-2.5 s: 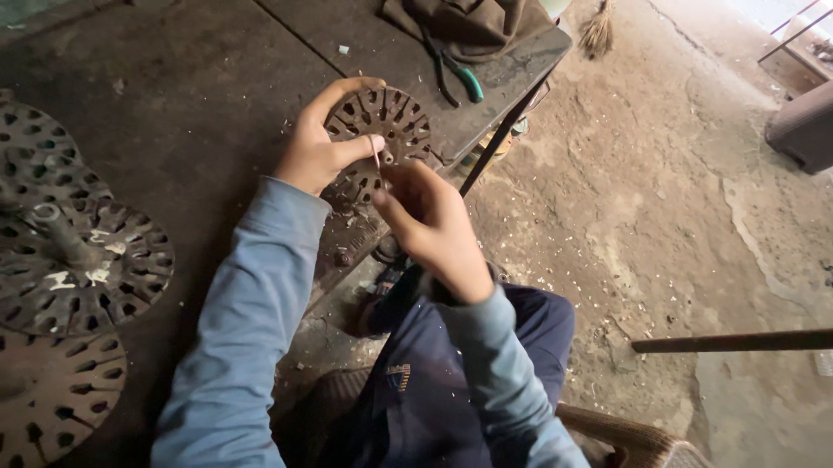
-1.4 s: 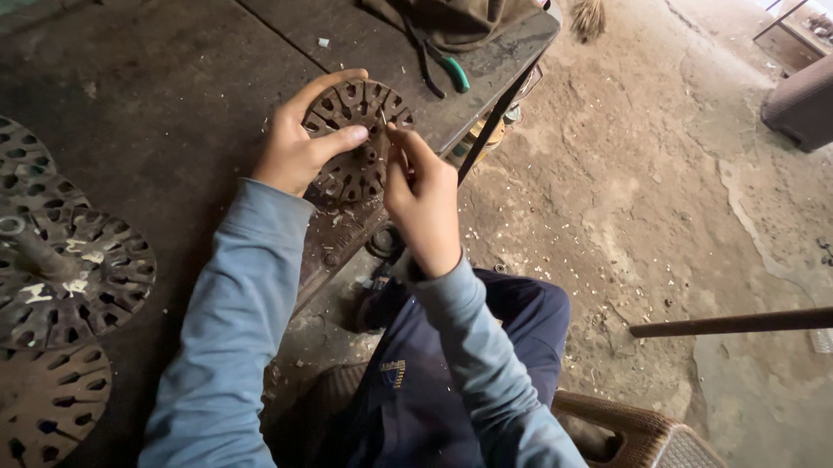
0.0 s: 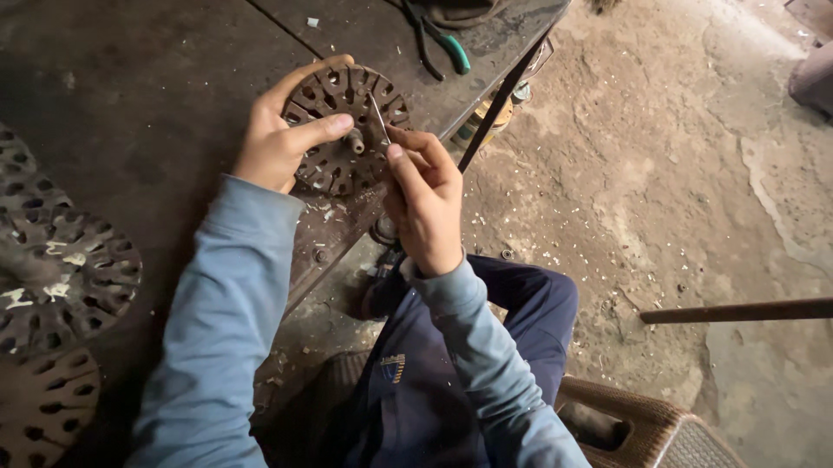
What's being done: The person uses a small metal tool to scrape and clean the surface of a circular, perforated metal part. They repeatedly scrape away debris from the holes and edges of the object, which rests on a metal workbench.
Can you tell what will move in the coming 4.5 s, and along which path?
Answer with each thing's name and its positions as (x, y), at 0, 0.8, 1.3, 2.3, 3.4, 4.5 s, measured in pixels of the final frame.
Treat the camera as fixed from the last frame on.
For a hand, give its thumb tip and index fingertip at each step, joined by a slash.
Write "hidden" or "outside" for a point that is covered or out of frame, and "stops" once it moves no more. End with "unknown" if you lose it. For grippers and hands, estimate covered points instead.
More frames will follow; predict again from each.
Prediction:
left hand: (347, 126)/(346, 65) (346, 128)/(345, 69) (344, 129)/(344, 69) (338, 132)/(338, 75) (342, 133)/(327, 84) (345, 137)/(345, 97)
right hand: (398, 148)/(390, 136) (407, 146)/(396, 132) (400, 154)/(393, 134) (408, 148)/(402, 129) (406, 169)/(392, 119) (413, 163)/(383, 127)

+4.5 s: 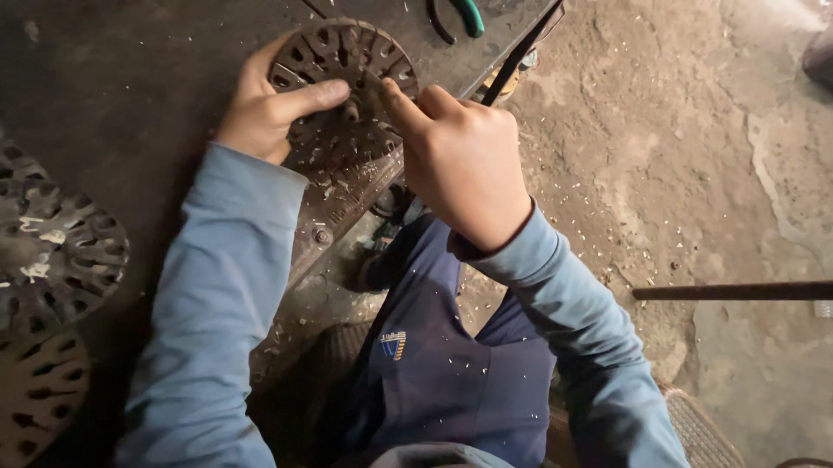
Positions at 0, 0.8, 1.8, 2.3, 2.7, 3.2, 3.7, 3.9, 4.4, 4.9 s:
round slotted metal stator with shaft: (342, 91) (331, 93) (342, 93) (340, 93) (338, 94) (334, 80) (335, 92) (334, 96) (309, 107) (266, 128)
thin metal scraping tool: (380, 83) (362, 74) (396, 67) (391, 60) (385, 72) (412, 51) (421, 118) (444, 204) (369, 201) (334, 185)
left hand: (338, 92)/(338, 42) (325, 90)/(318, 34) (334, 91)/(333, 41) (331, 92)/(326, 40) (336, 95)/(333, 43) (332, 89)/(323, 34) (334, 69)/(321, 41) (325, 65)/(311, 36) (298, 105)/(277, 35) (289, 83)/(286, 46)
right hand: (416, 126)/(384, 82) (403, 104)/(370, 78) (427, 94)/(403, 68) (433, 89)/(397, 61) (435, 106)/(402, 81) (427, 78)/(408, 62) (437, 136)/(405, 119) (452, 225)/(442, 198) (411, 246)/(382, 205) (370, 235)/(333, 184)

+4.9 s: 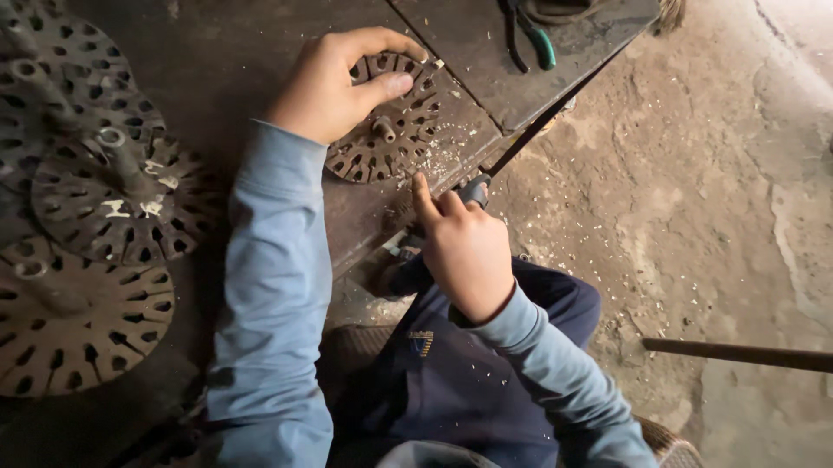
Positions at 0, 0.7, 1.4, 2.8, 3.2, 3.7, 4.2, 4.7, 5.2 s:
round slotted metal stator with shaft: (381, 117) (374, 125) (376, 121) (399, 110) (397, 112) (401, 98) (424, 116) (405, 112) (408, 117)
thin metal scraping tool: (418, 177) (406, 168) hidden (436, 160) (431, 166) (434, 159) (456, 159) (455, 194) (454, 177)
left hand: (410, 84)/(417, 55) (411, 85)/(411, 59) (409, 81)/(414, 56) (413, 75)/(408, 39) (409, 78)/(410, 37) (408, 70)/(408, 30) (439, 88)/(442, 50) (424, 94)/(415, 50) (431, 91)/(430, 57)
right hand: (439, 227)/(418, 175) (442, 192)/(425, 187) (448, 211)/(430, 204) (437, 179)/(432, 155) (431, 193)/(433, 171) (441, 190)/(437, 169) (453, 189)/(459, 167) (465, 215)/(469, 203) (465, 209)/(460, 180)

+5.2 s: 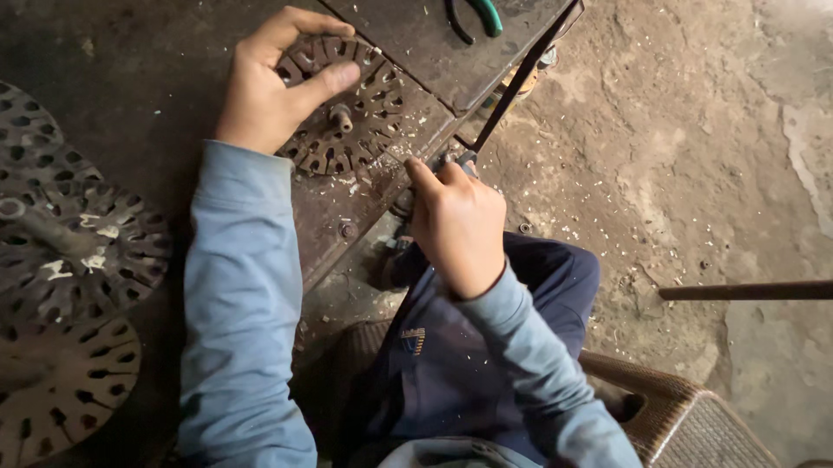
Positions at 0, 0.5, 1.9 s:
right hand: (422, 194)/(411, 163) (438, 175)/(413, 156) (434, 202)/(405, 162)

